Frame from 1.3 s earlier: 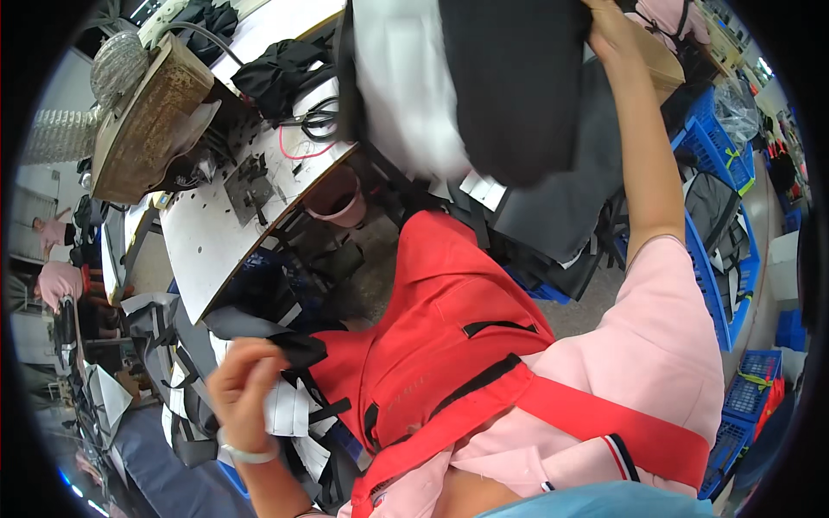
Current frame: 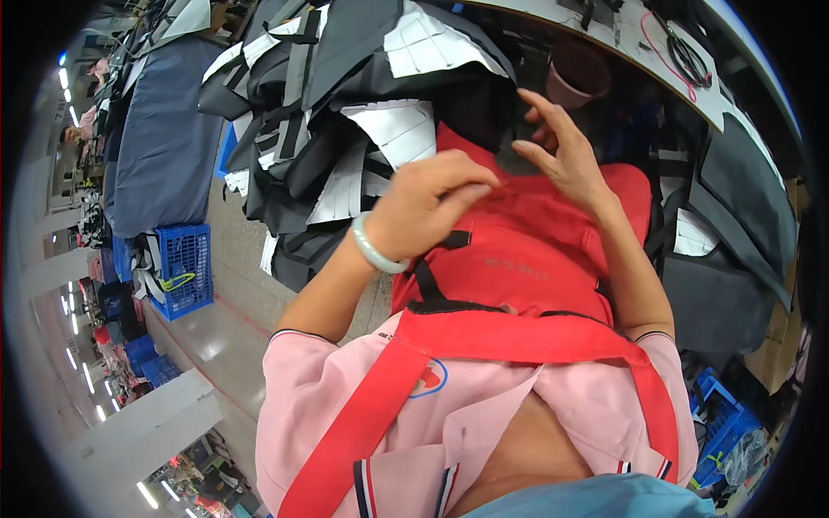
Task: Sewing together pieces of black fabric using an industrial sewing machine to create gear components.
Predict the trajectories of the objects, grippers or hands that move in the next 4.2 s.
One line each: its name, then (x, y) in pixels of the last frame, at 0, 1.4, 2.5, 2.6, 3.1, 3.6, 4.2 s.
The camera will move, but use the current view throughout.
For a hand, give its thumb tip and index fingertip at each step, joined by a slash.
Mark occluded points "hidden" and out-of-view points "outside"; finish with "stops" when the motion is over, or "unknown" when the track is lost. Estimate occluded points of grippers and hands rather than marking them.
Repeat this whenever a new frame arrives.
black fabric bag shell with white lining and straps: (369, 54) (373, 94) (400, 124) (409, 126) (345, 166) (436, 151) (325, 144)
left hand: (473, 191)/(486, 184) (363, 156)/(365, 144) (246, 167)/(238, 161) (255, 170)/(247, 165) (343, 84)/(337, 77) (473, 150)/(480, 121) (216, 94)/(222, 82)
right hand: (521, 148)/(523, 101) (527, 174)/(496, 152) (637, 175)/(610, 150) (636, 182)/(610, 156) (524, 305)/(484, 299) (724, 205)/(708, 174) (387, 48)/outside

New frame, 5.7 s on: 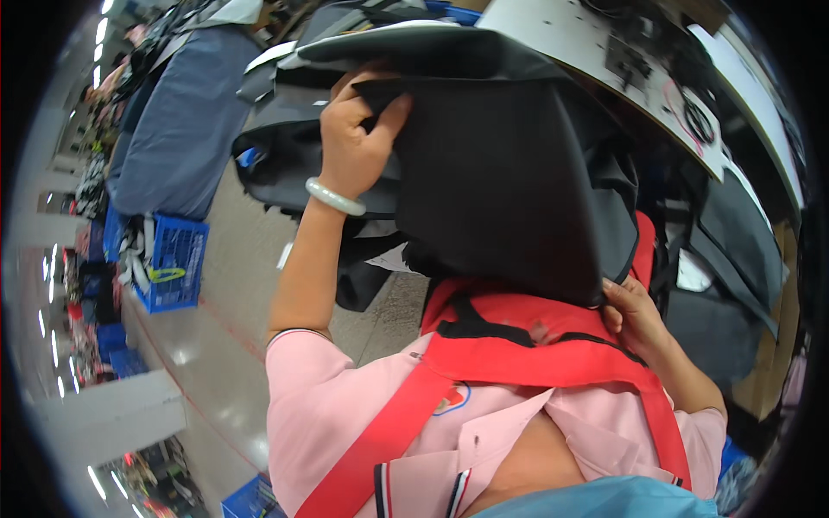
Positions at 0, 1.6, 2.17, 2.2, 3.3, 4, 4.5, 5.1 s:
black fabric bag shell with white lining and straps: (479, 175) (648, 180) (645, 164) (644, 165) (600, 217) (634, 213) (640, 207) (620, 148)
left hand: (404, 107)/(400, 106) (658, 98)/(648, 100) (647, 76)/(641, 80) (647, 75)/(641, 80) (511, 148)/(502, 151) (699, 194)/(710, 199) (711, 187)/(718, 194) (656, 76)/(656, 81)
right hand: (606, 279)/(598, 286) (672, 75)/(670, 74) (655, 54)/(656, 54) (655, 54)/(655, 54) (700, 261)/(700, 271) (700, 223)/(709, 216) (709, 233)/(723, 222) (689, 98)/(686, 103)

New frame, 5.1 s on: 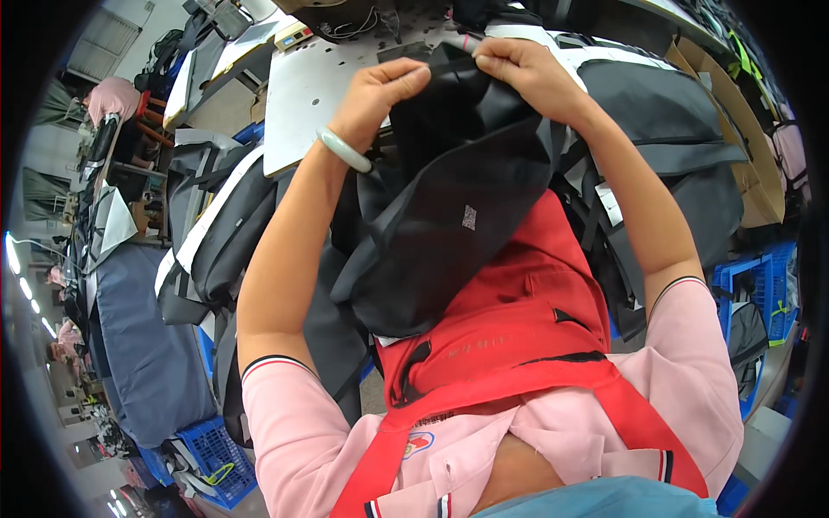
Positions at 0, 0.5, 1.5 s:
black fabric bag shell with white lining and straps: (447, 194) (441, 178) (448, 176)
left hand: (428, 78)/(435, 78) (388, 57)/(399, 56) (389, 52)/(398, 50)
right hand: (479, 63)/(484, 68) (428, 38)/(431, 42) (426, 29)/(431, 40)

